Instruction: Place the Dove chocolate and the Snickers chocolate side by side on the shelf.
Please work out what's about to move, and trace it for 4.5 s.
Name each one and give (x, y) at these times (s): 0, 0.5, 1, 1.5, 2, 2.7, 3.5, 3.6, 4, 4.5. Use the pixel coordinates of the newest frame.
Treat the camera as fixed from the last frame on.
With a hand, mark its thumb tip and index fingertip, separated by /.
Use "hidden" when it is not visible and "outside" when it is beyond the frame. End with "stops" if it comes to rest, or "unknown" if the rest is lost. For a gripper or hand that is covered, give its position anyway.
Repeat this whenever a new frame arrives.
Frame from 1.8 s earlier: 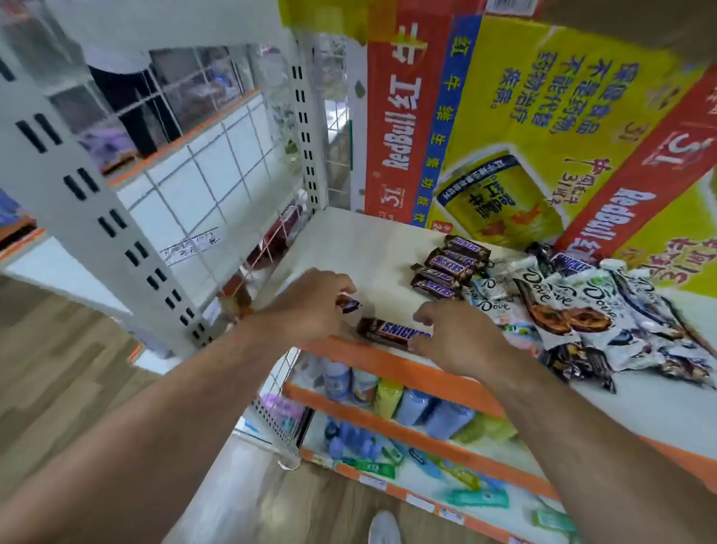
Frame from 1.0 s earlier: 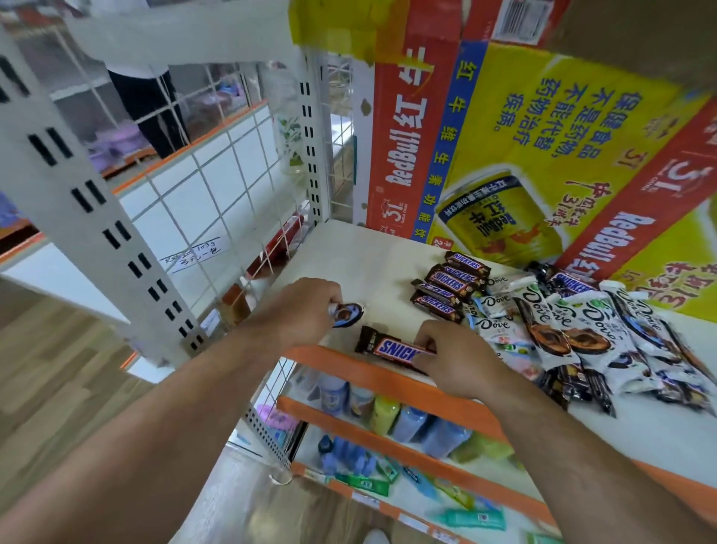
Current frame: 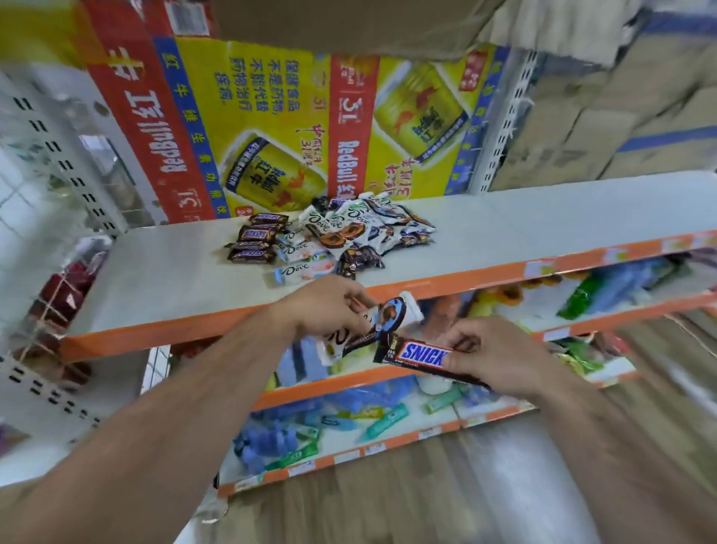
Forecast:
white and blue Dove chocolate bar: (370, 328) (575, 319) (665, 269) outside outside outside (679, 174) (675, 174) (668, 181) (678, 182)
brown Snickers bar: (426, 357) (630, 354) (704, 299) outside outside outside (669, 184) (662, 185) (649, 183) (660, 181)
left hand: (368, 331)/(376, 308) (581, 321)/(587, 304) (666, 266)/(672, 259) outside outside outside (683, 166)/(686, 163) (679, 166)/(683, 163) (671, 173)/(676, 169) (680, 174)/(687, 171)
right hand: (440, 363)/(441, 358) (661, 361)/(662, 357) outside outside outside outside (687, 177)/(687, 175) (678, 178)/(677, 177) (674, 181)/(664, 180) (694, 178)/(675, 172)

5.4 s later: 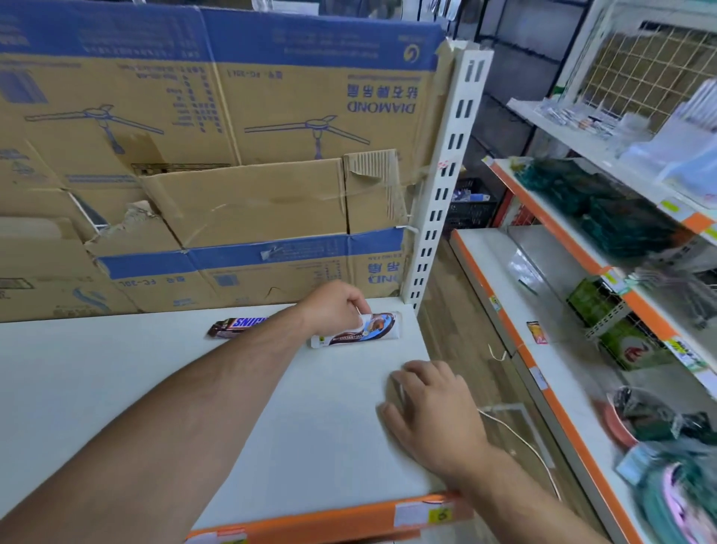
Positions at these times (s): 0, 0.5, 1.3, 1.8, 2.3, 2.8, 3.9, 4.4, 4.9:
white and blue Dove chocolate bar: (358, 331) (377, 319) (362, 318) stops
left hand: (355, 319)/(371, 317) (371, 326)/(373, 309) (351, 369)/(350, 341) (166, 448)/(165, 404) outside outside outside outside outside
right hand: (386, 408)/(398, 389) (385, 408)/(398, 398) (380, 413)/(390, 396) (200, 475)/(218, 423) outside outside outside outside outside

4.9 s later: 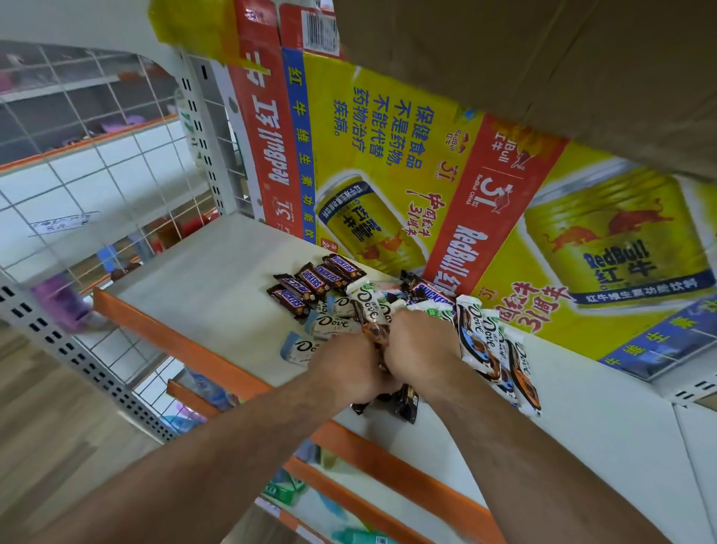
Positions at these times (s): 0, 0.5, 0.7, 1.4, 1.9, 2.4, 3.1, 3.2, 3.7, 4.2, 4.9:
brown Snickers bar: hidden (384, 359) (377, 349) (360, 298) (426, 344) (634, 456) outside outside outside outside outside
white and brown Dove chocolate bar: (371, 314) (373, 311) (376, 309) (410, 281) (487, 327) (694, 456) outside outside outside outside outside
left hand: (399, 377)/(371, 375) (390, 379)/(371, 378) (374, 369)/(375, 361) (331, 296)/(336, 297) (431, 335)/(426, 342) (610, 475)/(621, 438) outside outside outside outside outside
right hand: (398, 344)/(400, 337) (398, 337)/(401, 314) (412, 330)/(412, 329) (451, 306)/(452, 286) (519, 351)/(527, 353) outside outside outside outside outside outside

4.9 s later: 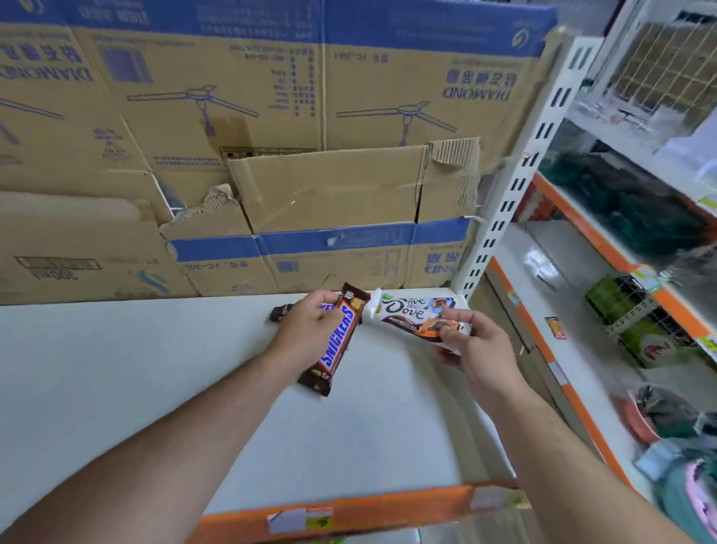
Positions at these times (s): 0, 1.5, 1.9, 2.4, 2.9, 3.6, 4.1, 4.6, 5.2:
brown Snickers bar: (335, 340) (338, 345) (333, 334) (329, 325) (320, 323) stops
left hand: (336, 312)/(344, 305) (327, 346)/(344, 326) (316, 339)/(338, 323) (313, 327)/(326, 320) (312, 381)/(311, 344) outside outside outside outside
right hand: (442, 333)/(441, 319) (408, 357)/(418, 354) (409, 356)/(420, 354) (411, 357)/(420, 356) (408, 361)/(418, 355) outside/(19, 455) outside outside outside

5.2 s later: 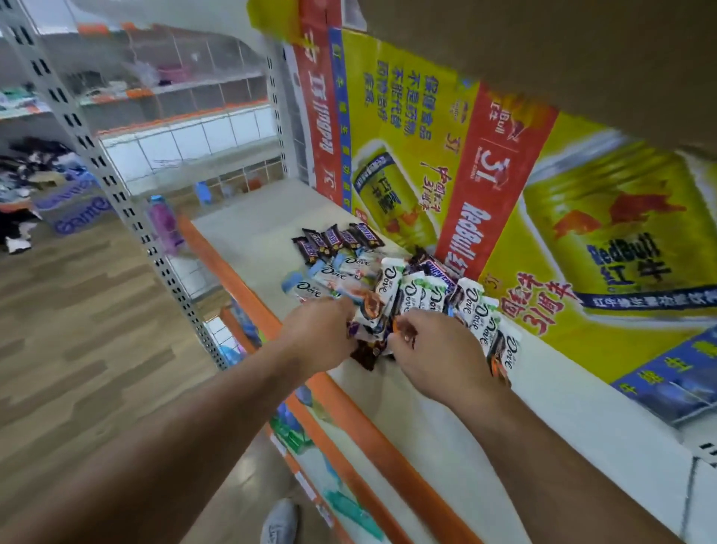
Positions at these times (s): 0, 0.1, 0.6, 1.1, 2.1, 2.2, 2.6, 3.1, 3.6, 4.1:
brown Snickers bar: (354, 330) (354, 330) (335, 307) (332, 284) (377, 301) (391, 316) (550, 422) outside outside hidden
white and brown Dove chocolate bar: (383, 294) (376, 288) (375, 281) (372, 274) (448, 310) (471, 332) (651, 495) outside hidden hidden
left hand: (350, 335)/(344, 323) (355, 341)/(344, 318) (348, 322)/(337, 308) (325, 279)/(332, 280) (417, 288)/(405, 294) (431, 304)/(421, 308) (549, 420)/(552, 430) outside outside unknown
right hand: (390, 329)/(396, 326) (378, 311)/(384, 315) (368, 305)/(388, 307) (360, 287)/(382, 306) (457, 327)/(454, 345) (480, 348)/(477, 369) (658, 520)/(651, 540) outside unknown

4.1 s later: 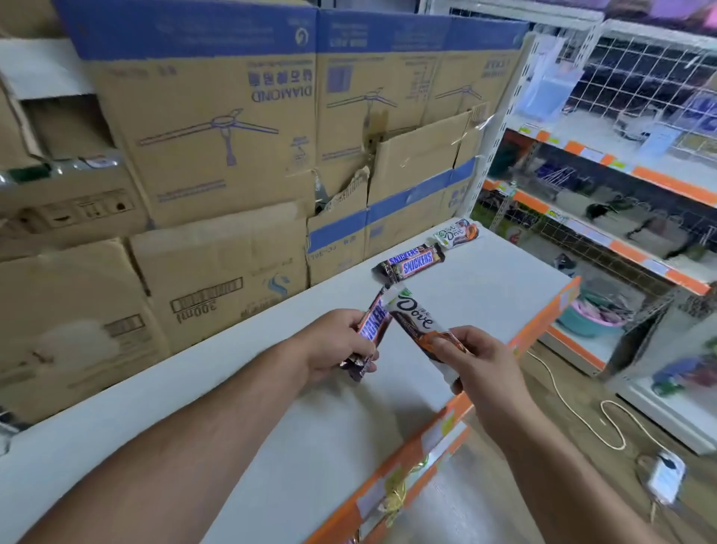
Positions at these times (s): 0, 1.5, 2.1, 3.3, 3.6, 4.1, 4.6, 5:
brown Snickers bar: (371, 330) (412, 270) (420, 265) (416, 268) (416, 268) (416, 268) (416, 268) hidden
white and brown Dove chocolate bar: (422, 326) (470, 255) (486, 249) (446, 243) (455, 241) (452, 240) (452, 240) hidden
left hand: (370, 355)/(378, 341) (413, 278)/(407, 263) (467, 277)/(447, 267) (495, 280)/(469, 265) (493, 282)/(468, 267) (493, 289)/(462, 283) (390, 439)/(349, 414) outside
right hand: (432, 339)/(435, 349) (490, 257)/(494, 263) (510, 248)/(515, 252) (477, 230)/(472, 224) (487, 239)/(482, 223) (503, 277)/(492, 269) (422, 408)/(395, 374) outside

